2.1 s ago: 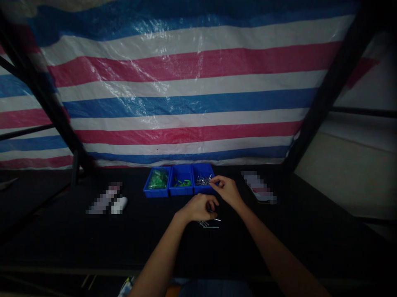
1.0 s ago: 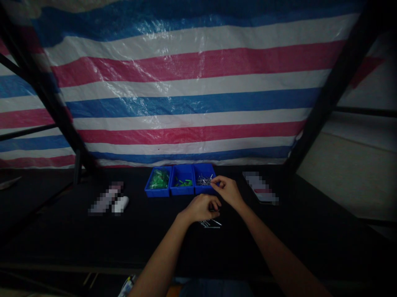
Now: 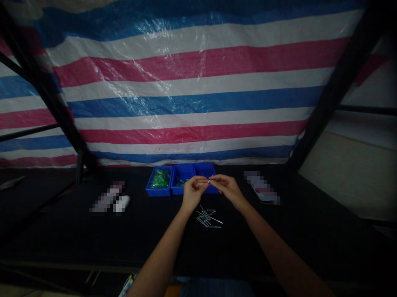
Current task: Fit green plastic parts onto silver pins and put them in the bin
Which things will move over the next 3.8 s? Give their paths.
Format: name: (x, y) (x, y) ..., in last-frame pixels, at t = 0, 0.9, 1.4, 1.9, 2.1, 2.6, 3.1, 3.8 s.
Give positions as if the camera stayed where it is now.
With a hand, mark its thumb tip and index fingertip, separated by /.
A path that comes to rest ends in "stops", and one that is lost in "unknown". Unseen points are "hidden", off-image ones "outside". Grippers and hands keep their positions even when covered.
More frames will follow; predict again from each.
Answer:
right hand: (211, 182)/(209, 180) (218, 175)/(214, 176) (212, 184)/(212, 183) (206, 194)/(208, 191) (206, 191)/(208, 190) (208, 187)/(209, 184) (209, 187)/(208, 184) (213, 181)/(214, 181)

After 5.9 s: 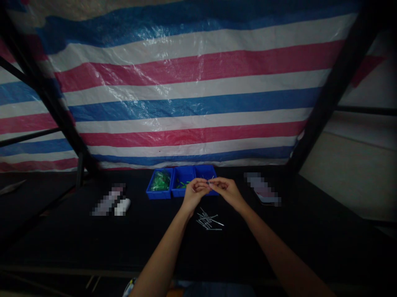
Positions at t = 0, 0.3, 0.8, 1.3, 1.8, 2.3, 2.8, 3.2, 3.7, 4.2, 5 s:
silver pin: hidden hidden hidden hidden hidden hidden hidden hidden hidden (219, 211) (208, 183)
left hand: (211, 189)/(207, 183) (212, 189)/(208, 183) (213, 188)/(213, 191) (208, 184)/(210, 188) (209, 185)/(209, 185) (208, 185)/(208, 183) (209, 184)/(210, 188) (208, 184)/(207, 186) (206, 182)/(205, 185) (220, 219)/(226, 211) (210, 186)/(205, 179)

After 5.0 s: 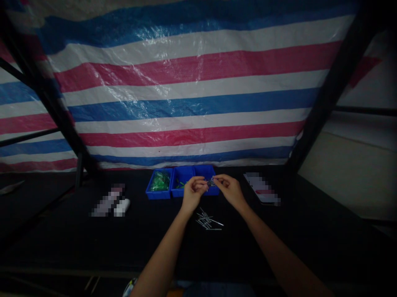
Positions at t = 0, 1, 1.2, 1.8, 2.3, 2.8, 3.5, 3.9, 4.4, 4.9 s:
silver pin: (208, 183) (208, 183) (208, 184) (208, 183) (205, 183) (206, 184) (211, 183) (210, 185) (217, 197) hidden
left hand: (209, 186)/(205, 179) (208, 185)/(209, 188) (208, 185)/(210, 187) (207, 184)/(207, 185) (207, 184)/(206, 179) (206, 182)/(206, 183) (213, 187)/(212, 191) (212, 189)/(212, 190) (219, 200)/(218, 197) (222, 222)/(222, 217)
right hand: (215, 180)/(213, 179) (209, 186)/(208, 184) (210, 186)/(208, 185) (211, 185)/(207, 184) (208, 188)/(208, 186) (207, 189)/(209, 186) (214, 182)/(212, 176) (211, 184)/(209, 181) (219, 177)/(215, 175) (215, 183)/(212, 181)

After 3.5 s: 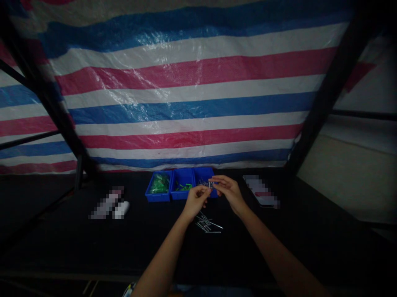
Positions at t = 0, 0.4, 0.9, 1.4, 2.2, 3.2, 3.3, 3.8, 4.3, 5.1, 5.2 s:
silver pin: (210, 186) (210, 188) (217, 199) hidden hidden hidden hidden hidden hidden hidden hidden
silver pin: (217, 225) (217, 225) (217, 225) (217, 225) (218, 225) (205, 187) (205, 187) (213, 189) stops
left hand: (212, 190)/(211, 193) (212, 192)/(212, 193) (218, 203)/(218, 200) (221, 225)/(221, 220) (223, 230)/(222, 225) (206, 186)/(204, 184) (207, 186)/(205, 185) (215, 193)/(217, 195) (220, 201)/(220, 197) stops
right hand: (214, 185)/(212, 178) (211, 187)/(208, 183) (218, 180)/(214, 177) (214, 185)/(211, 184) (213, 186)/(211, 190) (208, 189)/(205, 188) (207, 190)/(205, 190) (212, 184)/(209, 185) stops

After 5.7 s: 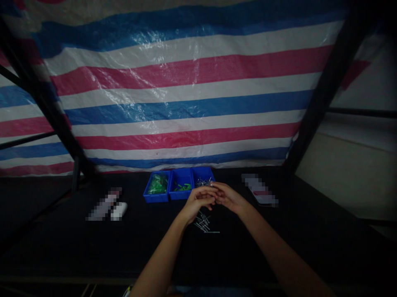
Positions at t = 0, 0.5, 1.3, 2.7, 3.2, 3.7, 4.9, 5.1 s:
silver pin: (214, 189) (214, 189) (205, 188) hidden hidden hidden hidden hidden
left hand: (217, 200)/(219, 192) (215, 194)/(218, 197) (206, 186)/(206, 183) unknown
right hand: (211, 184)/(212, 190) (213, 183)/(211, 184) (207, 194)/(207, 193) (220, 183)/(217, 180) (216, 183)/(211, 182) (216, 183)/(212, 182) (213, 182)/(210, 181) (209, 185)/(207, 182)

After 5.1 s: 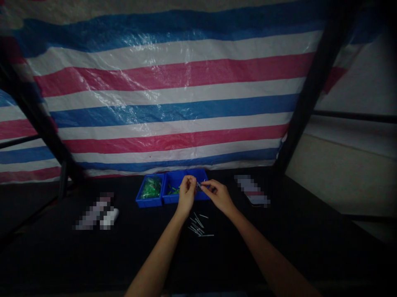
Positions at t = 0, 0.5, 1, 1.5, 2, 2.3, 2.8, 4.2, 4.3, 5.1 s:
left hand: (196, 180)/(195, 182) (195, 185)/(195, 187) (196, 186)/(197, 188) (202, 190)/(204, 188) (204, 192)/(205, 190) (207, 194)/(204, 192) (207, 194)/(203, 192) (202, 206)/(202, 205) stops

